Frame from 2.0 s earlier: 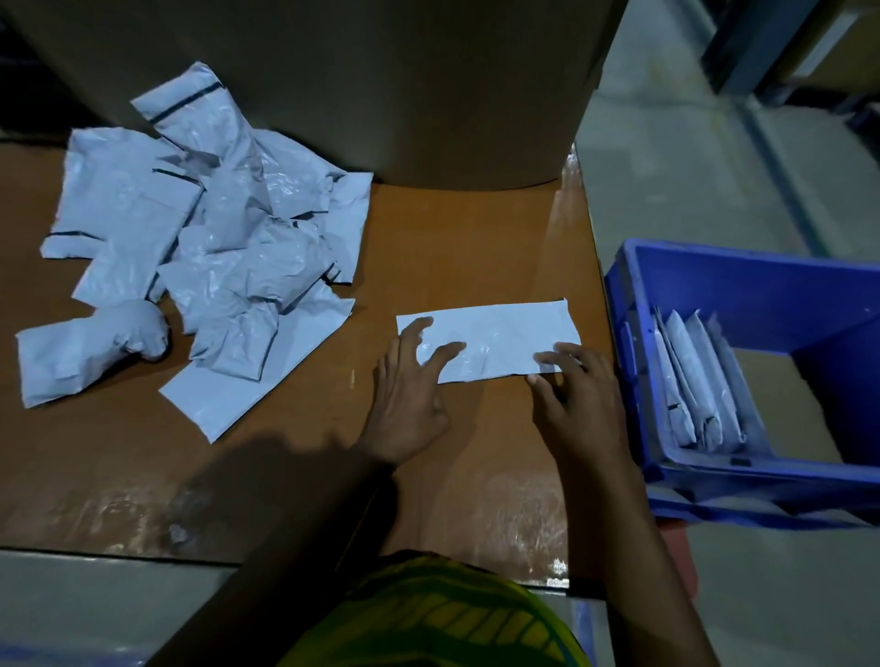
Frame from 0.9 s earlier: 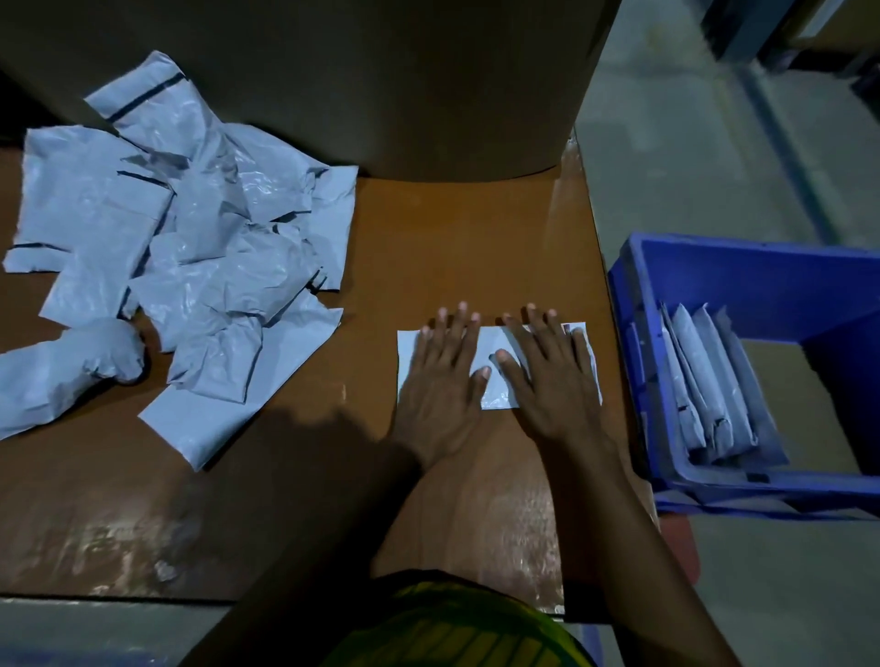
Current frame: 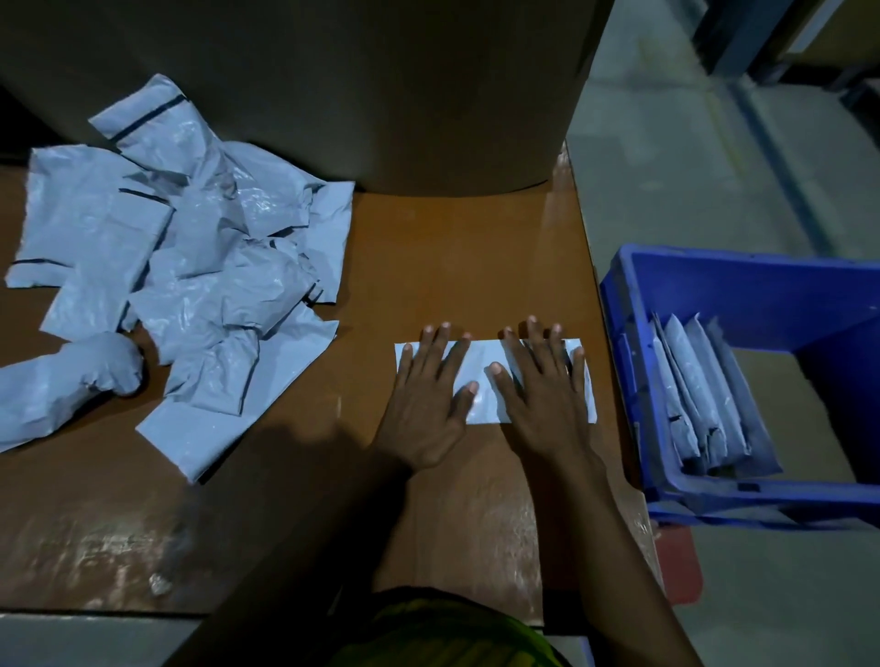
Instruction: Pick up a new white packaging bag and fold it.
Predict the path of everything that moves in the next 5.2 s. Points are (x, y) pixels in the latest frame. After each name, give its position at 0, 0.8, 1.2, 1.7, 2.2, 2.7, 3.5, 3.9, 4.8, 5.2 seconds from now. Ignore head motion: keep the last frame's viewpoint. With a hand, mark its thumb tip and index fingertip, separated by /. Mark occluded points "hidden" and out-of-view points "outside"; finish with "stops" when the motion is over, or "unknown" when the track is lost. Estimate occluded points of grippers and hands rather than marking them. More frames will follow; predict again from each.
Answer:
left hand: (471, 380)/(461, 335) (450, 374)/(442, 330) (470, 375)/(464, 333) (465, 377)/(459, 338) (458, 406)/(454, 394) (461, 392)/(460, 371) (487, 395)/(478, 344) (484, 395)/(478, 349) (453, 382)/(431, 339) (458, 386)/(437, 340)
right hand: (498, 367)/(513, 328) (495, 366)/(507, 330) (494, 362)/(508, 322) (501, 363)/(507, 332) (502, 397)/(501, 380) (498, 388)/(496, 374) (508, 383)/(515, 346) (503, 389)/(517, 348) (494, 374)/(511, 334) (489, 375)/(507, 332)

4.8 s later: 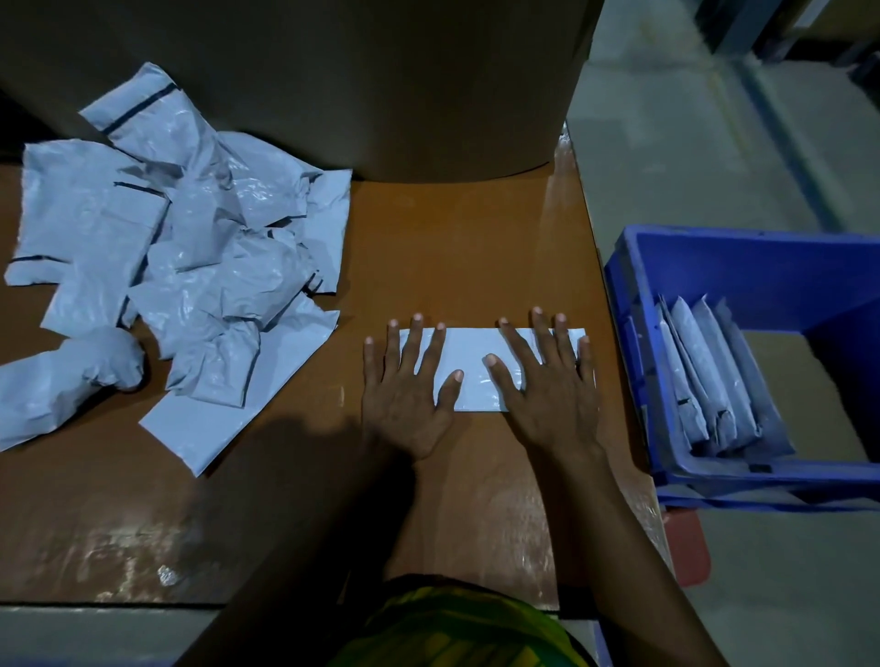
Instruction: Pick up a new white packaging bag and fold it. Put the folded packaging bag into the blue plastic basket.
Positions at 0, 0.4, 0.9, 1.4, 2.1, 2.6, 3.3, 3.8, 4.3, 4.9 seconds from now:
white packaging bag: (485, 369) (492, 369) (495, 367) (489, 370) (482, 367) (700, 291) (812, 358) (746, 383) (739, 402) (743, 402)
left hand: (456, 369)/(433, 326) (461, 373)/(439, 327) (455, 366)/(456, 351) (463, 373)/(460, 341) (429, 358)/(429, 327) (634, 208)/(641, 202) (742, 300)/(767, 307) (720, 310)/(732, 315) (745, 356)/(719, 356) (754, 347)/(735, 346)
right hand: (497, 360)/(514, 319) (492, 361)/(510, 318) (481, 366)/(482, 345) (507, 378)/(510, 340) (531, 348)/(543, 341) (800, 304)/(805, 294) (873, 400)/(879, 391) (775, 384)/(789, 410) (758, 378)/(748, 398) (758, 373)/(743, 386)

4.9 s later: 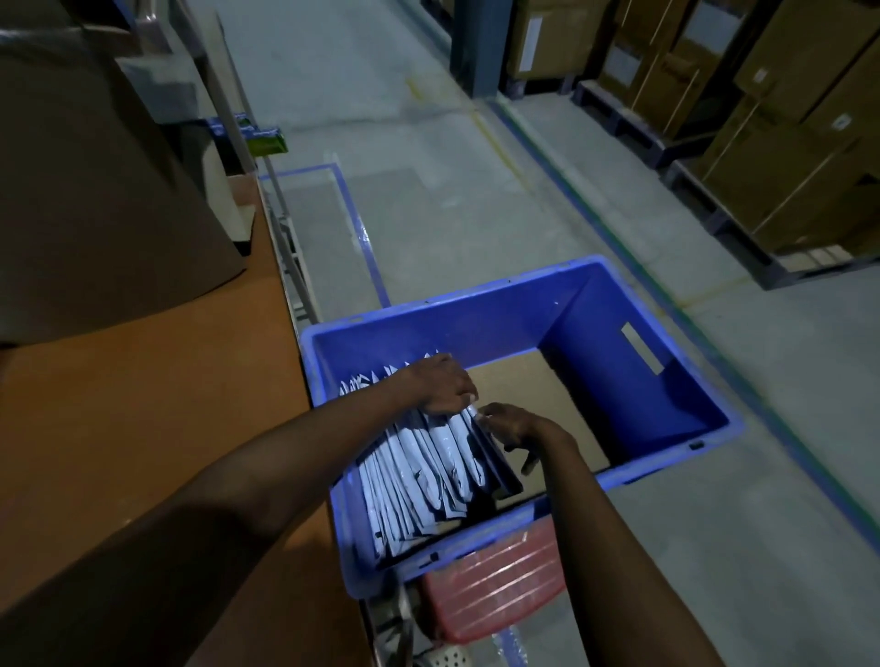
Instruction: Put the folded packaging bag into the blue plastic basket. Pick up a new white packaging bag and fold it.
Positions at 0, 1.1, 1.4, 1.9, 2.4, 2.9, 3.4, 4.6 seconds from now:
white packaging bag: outside outside outside outside (20, 479) (107, 517) (128, 508) (146, 501)
left hand: (473, 392)/(470, 390) outside outside outside outside (75, 532)/(81, 507) (102, 538)/(86, 485) (130, 531)/(107, 473)
right hand: (477, 419)/(479, 429) outside outside outside (144, 489)/(120, 472) (151, 522)/(172, 495) (149, 504)/(177, 457) (163, 520)/(193, 455)

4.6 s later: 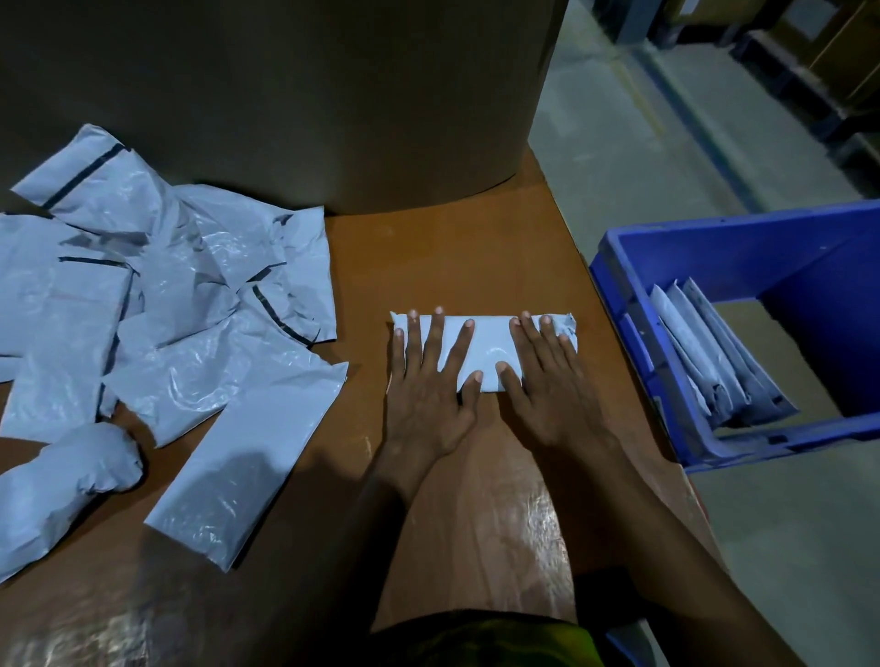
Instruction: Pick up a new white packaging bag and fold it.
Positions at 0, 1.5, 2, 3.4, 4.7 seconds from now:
left hand: (476, 372)/(462, 321) (435, 340)/(428, 304) (435, 356)/(428, 314) (499, 355)/(494, 313) (464, 354)/(454, 308)
right hand: (508, 368)/(522, 321) (450, 342)/(452, 303) (460, 348)/(457, 306) (515, 349)/(520, 311) (480, 348)/(493, 307)

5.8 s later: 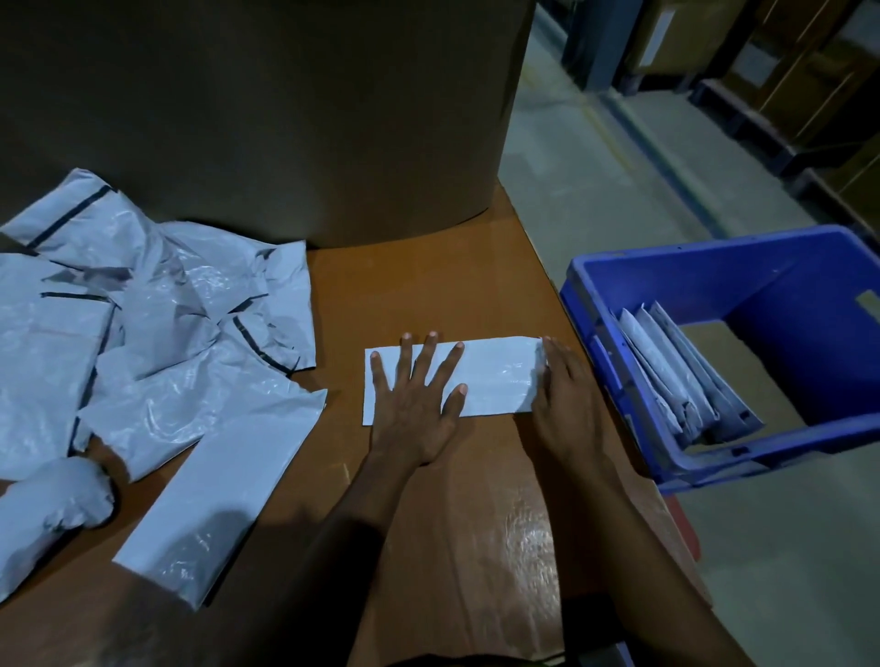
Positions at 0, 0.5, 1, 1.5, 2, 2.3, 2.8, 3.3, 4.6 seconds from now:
left hand: (462, 387)/(454, 344) (460, 385)/(453, 345) (460, 386)/(451, 344) (460, 385)/(452, 344) (460, 384)/(453, 344) (459, 383)/(451, 343) (457, 385)/(447, 344) (471, 382)/(473, 334) (364, 416)/(350, 390)
right hand: (541, 367)/(553, 339) (539, 332)/(545, 330) (549, 325)/(549, 337) (543, 338)/(551, 335) (538, 330)/(538, 334) (541, 325)/(549, 333) (526, 342)/(523, 323) (490, 360)/(504, 325) (394, 410)/(385, 389)

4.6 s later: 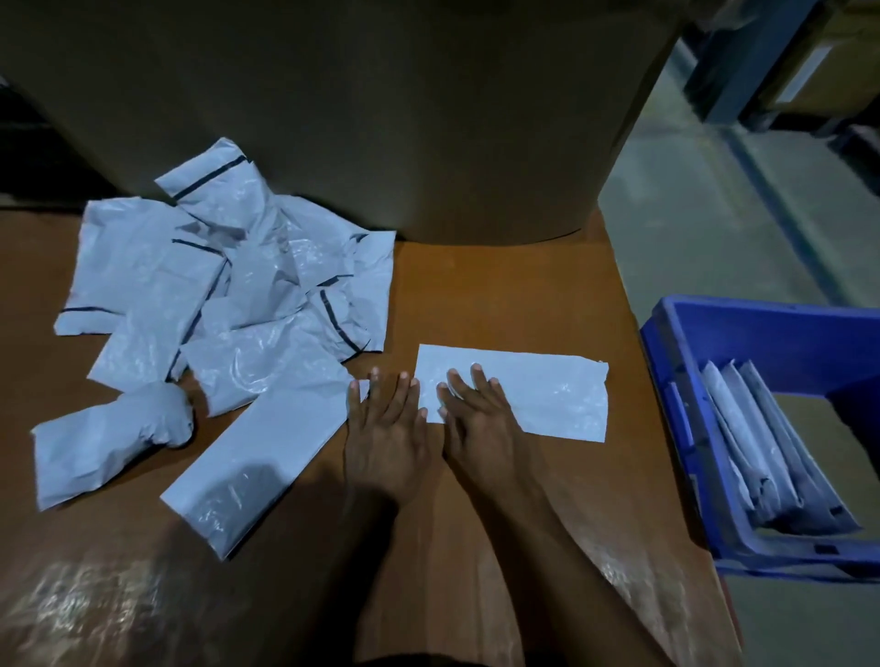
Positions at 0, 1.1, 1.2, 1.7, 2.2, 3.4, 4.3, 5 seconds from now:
white packaging bag: (512, 392) (506, 390) (508, 388) (508, 386) (506, 387) (503, 410) stops
left hand: (418, 408)/(409, 380) (490, 376)/(487, 339) (491, 377)/(488, 341) (492, 414)/(499, 378) (444, 428)/(470, 398) (477, 398)/(482, 378) (442, 464)/(461, 426) (495, 414)/(484, 364)
right hand: (448, 408)/(442, 386) (508, 375)/(515, 340) (508, 374)/(516, 338) (535, 383)/(542, 366) (522, 418)/(523, 393) (538, 389)/(542, 377) (517, 434)/(522, 416) (517, 409)/(517, 374)

